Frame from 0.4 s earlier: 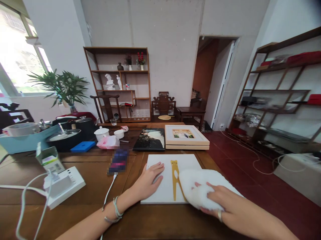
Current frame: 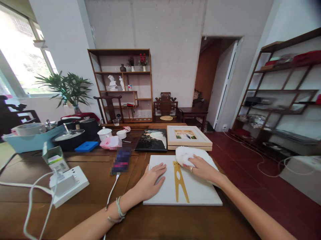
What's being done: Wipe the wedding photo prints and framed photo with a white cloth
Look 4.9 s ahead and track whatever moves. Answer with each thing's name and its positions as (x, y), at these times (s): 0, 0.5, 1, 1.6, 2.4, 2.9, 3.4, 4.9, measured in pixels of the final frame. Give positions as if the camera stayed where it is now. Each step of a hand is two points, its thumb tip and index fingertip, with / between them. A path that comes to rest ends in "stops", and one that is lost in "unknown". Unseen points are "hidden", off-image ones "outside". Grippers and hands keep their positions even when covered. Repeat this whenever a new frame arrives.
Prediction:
white cloth: (194, 157) (209, 188) (193, 162) (198, 194) (190, 174) (191, 178) (174, 182) (213, 154)
left hand: (164, 179)/(169, 170) (164, 179)/(169, 170) (164, 179)/(169, 170) (164, 179)/(170, 170) (164, 179)/(170, 170) (164, 179)/(170, 170) (158, 164)/(161, 155) (165, 178)/(170, 171)
right hand: (190, 166)/(188, 170) (209, 210)/(210, 214) (181, 167)/(180, 171) (195, 230)/(181, 220) (183, 195)/(174, 189) (185, 197)/(176, 193) (171, 209)/(166, 207) (216, 167)/(205, 168)

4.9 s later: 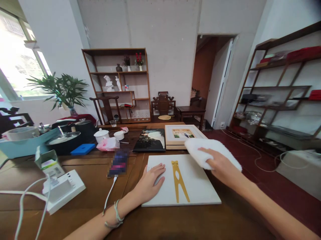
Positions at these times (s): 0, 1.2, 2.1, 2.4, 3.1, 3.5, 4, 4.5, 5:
white cloth: (211, 153) (195, 158) (190, 160) (190, 175) (182, 159) (191, 190) (169, 161) (201, 191) (219, 169)
white photo print with gold back stand: (179, 179) (179, 179) (179, 179) (179, 179) (179, 179) (179, 179) (179, 179) (172, 176) (177, 180)
right hand: (214, 166)/(203, 167) (189, 169)/(186, 169) (177, 163)/(174, 165) (183, 198)/(173, 192) (172, 169)/(168, 166) (185, 218)/(176, 211) (160, 176)/(157, 173) (215, 206)/(213, 207) (209, 180)/(202, 177)

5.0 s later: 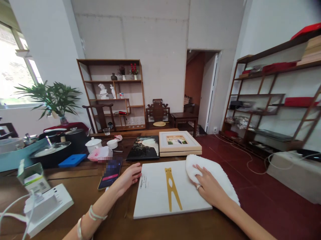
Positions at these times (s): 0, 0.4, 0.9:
white cloth: (210, 175) (209, 175) (188, 186)
white photo print with gold back stand: (170, 187) (169, 187) (156, 188)
left hand: (141, 167)/(141, 165) (139, 166)/(139, 166) (135, 158)/(142, 157)
right hand: (201, 186)/(195, 184) (199, 185)/(195, 185) (181, 211)/(174, 205)

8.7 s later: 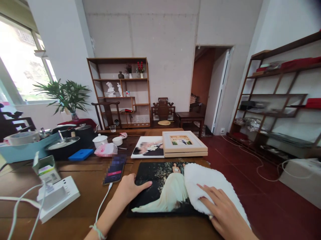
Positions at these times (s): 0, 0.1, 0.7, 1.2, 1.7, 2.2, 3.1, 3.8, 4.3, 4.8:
white cloth: (211, 187) (211, 188) (192, 171) (192, 166) (194, 173) (200, 196) (200, 202) (190, 174) (183, 185) (175, 187)
left hand: (150, 181)/(138, 185) (150, 182)/(138, 185) (148, 180)/(140, 181) (151, 187)/(151, 174) (151, 190)/(154, 177) (151, 188)/(153, 176) (147, 184)/(153, 176) stops
right hand: (221, 216)/(198, 200) (222, 218)/(199, 202) (200, 182)/(186, 180) (198, 181)/(185, 175) (198, 191)/(184, 184) (218, 233)/(195, 221) (213, 239)/(197, 234) (190, 190)/(179, 183) (187, 211)/(175, 204) (170, 207)/(161, 198)

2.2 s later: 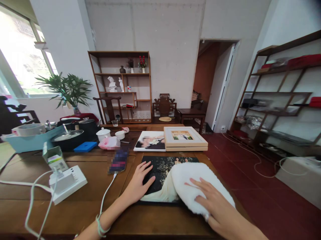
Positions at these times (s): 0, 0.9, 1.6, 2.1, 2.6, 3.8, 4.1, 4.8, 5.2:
white cloth: (200, 185) (199, 190) (191, 165) (184, 175) (176, 176) (189, 183) (202, 170) (179, 197) (196, 166)
left hand: (153, 177)/(155, 167) (150, 174)/(155, 167) (149, 175)/(155, 166) (149, 175)/(154, 166) (149, 173)/(154, 166) (150, 174)/(156, 167) (150, 174)/(155, 167) (153, 174)/(156, 167) (155, 182)/(159, 172)
right hand: (215, 216)/(194, 206) (210, 221)/(195, 216) (190, 180)/(180, 174) (187, 197)/(176, 191) (171, 193)/(162, 185) (194, 212)/(180, 206) (192, 180)/(184, 173) (186, 231)/(168, 221) (186, 171)/(183, 167)

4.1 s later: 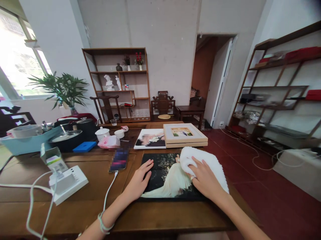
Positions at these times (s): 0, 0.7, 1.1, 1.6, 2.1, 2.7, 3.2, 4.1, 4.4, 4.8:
white cloth: (204, 166) (182, 193) (198, 162) (157, 154) (193, 153) (198, 182) (193, 159) (191, 154) (196, 168) (190, 161)
left hand: (151, 171)/(157, 164) (154, 171)/(157, 165) (157, 179)/(160, 169) (156, 172)/(161, 167) (153, 172)/(158, 166) stops
right hand: (194, 175)/(186, 169) (190, 226)/(172, 217) (188, 167)/(185, 163) (148, 159)/(147, 162) (189, 163)/(185, 161) (206, 213)/(197, 212) (191, 174)/(185, 171) (186, 162)/(184, 161) (194, 186)/(190, 184) (188, 174)/(184, 172)

